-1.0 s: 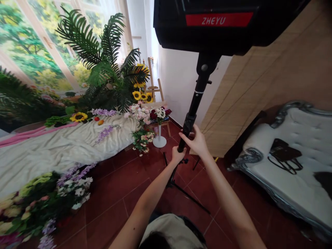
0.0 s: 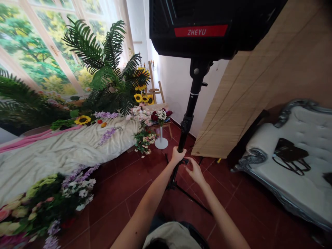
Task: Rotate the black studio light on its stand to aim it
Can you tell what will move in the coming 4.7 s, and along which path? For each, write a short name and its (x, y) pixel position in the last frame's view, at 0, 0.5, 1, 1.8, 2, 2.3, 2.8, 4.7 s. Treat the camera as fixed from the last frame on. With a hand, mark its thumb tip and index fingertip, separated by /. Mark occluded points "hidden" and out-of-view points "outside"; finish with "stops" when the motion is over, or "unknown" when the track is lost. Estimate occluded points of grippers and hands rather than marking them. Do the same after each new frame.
right hand: (186, 166)/(185, 158) (187, 161)/(186, 162) (187, 157)/(187, 165) (189, 164)/(188, 161) (189, 162)/(188, 162) (189, 162)/(188, 163) (189, 160)/(188, 164) outside

